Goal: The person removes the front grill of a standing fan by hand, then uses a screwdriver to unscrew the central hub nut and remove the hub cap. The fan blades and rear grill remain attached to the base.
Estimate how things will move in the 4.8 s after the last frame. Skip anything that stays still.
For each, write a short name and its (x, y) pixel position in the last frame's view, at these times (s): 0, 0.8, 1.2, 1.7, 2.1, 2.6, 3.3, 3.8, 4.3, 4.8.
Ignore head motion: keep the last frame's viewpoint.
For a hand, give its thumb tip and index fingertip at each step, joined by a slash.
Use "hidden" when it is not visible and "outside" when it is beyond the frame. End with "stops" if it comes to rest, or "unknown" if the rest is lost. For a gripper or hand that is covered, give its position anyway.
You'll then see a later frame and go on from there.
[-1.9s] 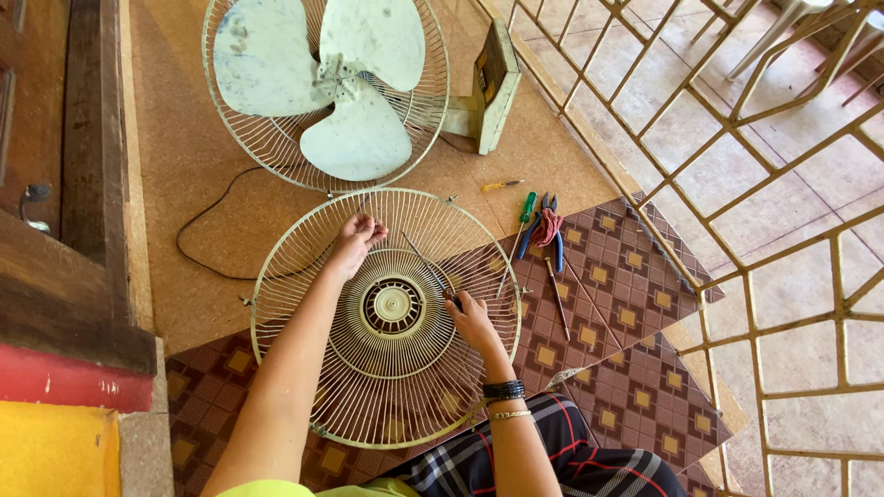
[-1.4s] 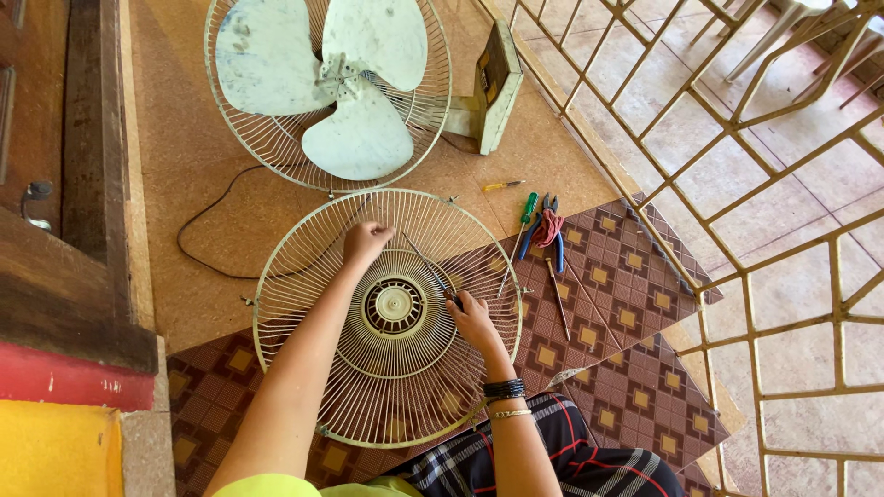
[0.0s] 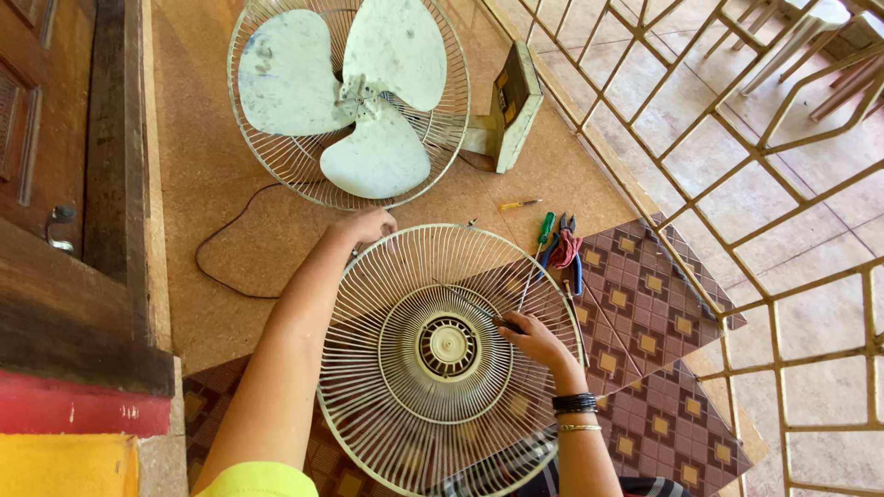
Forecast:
round wire front fan grill: (447, 353) (457, 351) (454, 353) (458, 357) (449, 354) (449, 354) (436, 340) (384, 317) (359, 320) (364, 322)
round slotted hub cap: (447, 345) (458, 346) (456, 350) (464, 353) (452, 350) (452, 350) (452, 350) (452, 350) (452, 350) (522, 330)
dark-handled screwdriver: (489, 312) (483, 287) (486, 289) (500, 298) (540, 291) (610, 283) (601, 306) stops
left hand: (386, 236)/(396, 240) (433, 177)/(428, 188) (540, 204)/(540, 210) (521, 242)/(523, 247) (520, 194)/(522, 195) (402, 269)/(393, 259) (341, 252)/(334, 253) (304, 207)/(295, 208) (277, 221)/(273, 218) (291, 215)/(287, 218)
right hand: (500, 330)/(501, 326) (490, 319)/(496, 323) (478, 316)/(486, 312) (478, 316)/(484, 311) (526, 317)/(521, 321) (602, 302)/(619, 301) (560, 319)/(568, 320) (505, 319)/(509, 318) (490, 335)/(495, 335) (550, 322)/(550, 327)

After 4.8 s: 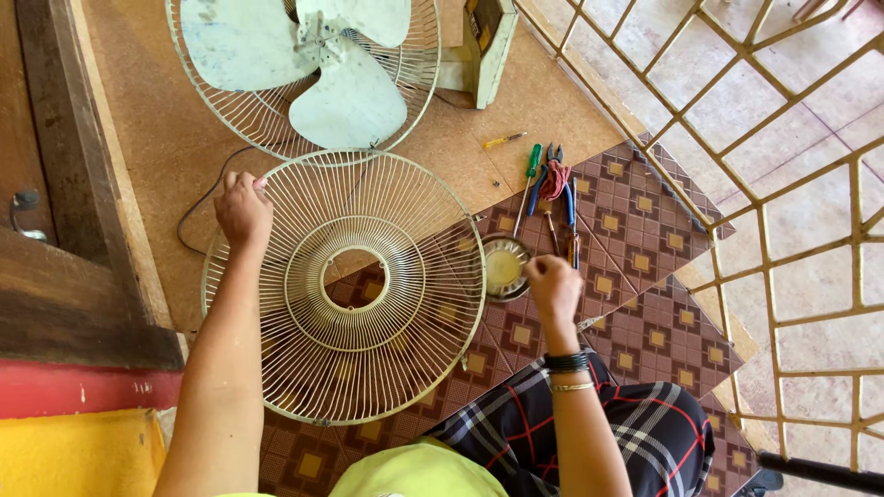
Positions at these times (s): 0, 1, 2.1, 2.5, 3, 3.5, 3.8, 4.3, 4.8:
round wire front fan grill: (351, 282) (386, 303) stops
round slotted hub cap: (503, 268) (434, 232) (491, 222) (512, 224) (512, 224) (537, 219) (548, 219) (553, 221) (557, 218)
thin brown paintbrush: (554, 236) (554, 236) (588, 237) (553, 255) (530, 266) (566, 227) (577, 220) (600, 209) (613, 204)
left hand: (259, 182)/(256, 186) (398, 205)/(447, 215) (443, 188)/(494, 186) (468, 185)/(507, 179) (476, 183)/(499, 174) (504, 178)/(524, 173) (500, 172)/(536, 187) stops
right hand: (536, 260)/(536, 264) (505, 235)/(502, 242) (591, 228)/(580, 234) (533, 244)/(534, 233) (518, 248)/(521, 239) (554, 220)/(556, 214) (581, 215)/(581, 210) (595, 202)/(591, 197) (613, 201)/(604, 197)

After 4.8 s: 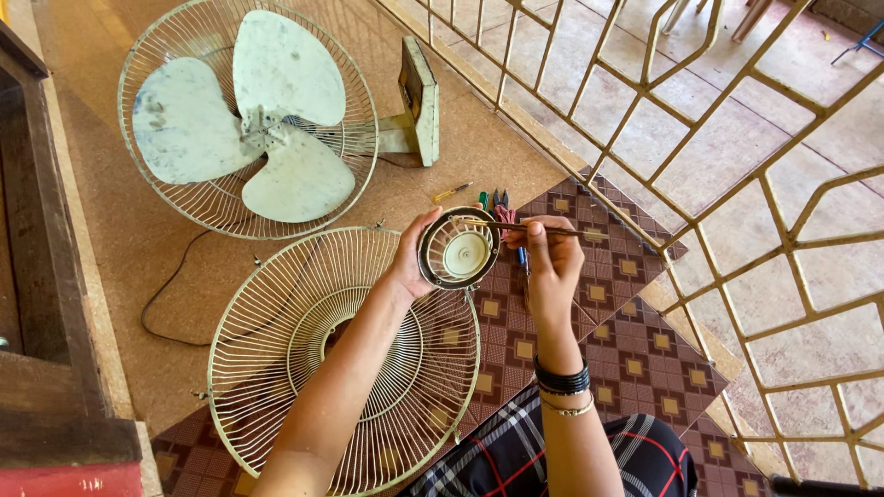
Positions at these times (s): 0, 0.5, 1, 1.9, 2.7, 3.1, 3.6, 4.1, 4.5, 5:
round slotted hub cap: (459, 248) (465, 245) (455, 242) (440, 243) (442, 226) (435, 218) (445, 218) (436, 218) stops
thin brown paintbrush: (532, 228) (518, 241) (526, 247) (517, 250) (527, 244) (515, 251) (509, 257) (513, 249) (501, 265) (515, 263)
left hand: (434, 208)/(476, 221) (451, 210)/(480, 221) (430, 204)/(470, 219) (419, 206)/(460, 207) (411, 187)/(455, 191) (400, 184)/(445, 184) (412, 182)/(453, 187) (402, 183)/(447, 192) (397, 186)/(444, 191) (396, 188)/(442, 192)
right hand: (532, 225)/(525, 223) (511, 237)/(511, 231) (513, 242)/(515, 236) (509, 244)/(509, 239) (524, 238)/(523, 237) (510, 244)/(509, 243) (504, 246)/(504, 243) (509, 247)/(511, 243) (497, 257)/(498, 253) (507, 257)/(508, 252)

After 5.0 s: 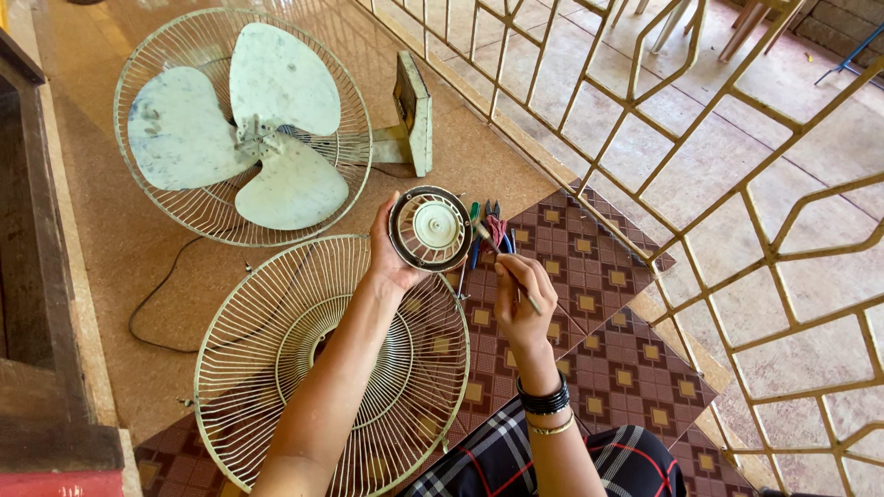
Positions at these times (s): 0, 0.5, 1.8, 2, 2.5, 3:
round slotted hub cap: (430, 228) (440, 225) (478, 206) (479, 205) (475, 203) (471, 200)
thin brown paintbrush: (508, 268) (505, 261) (531, 258) (506, 268) (491, 276) (497, 271)
left hand: (393, 194)/(438, 199) (411, 189)/(451, 199) (460, 189)/(487, 159) (469, 193)/(487, 161) (469, 190)/(484, 160) (462, 185)/(476, 153)
right hand: (500, 262)/(501, 256) (502, 253)/(500, 251) (531, 256)/(525, 256) (502, 263)/(502, 263) (483, 266)/(486, 264) (491, 263)/(492, 262)

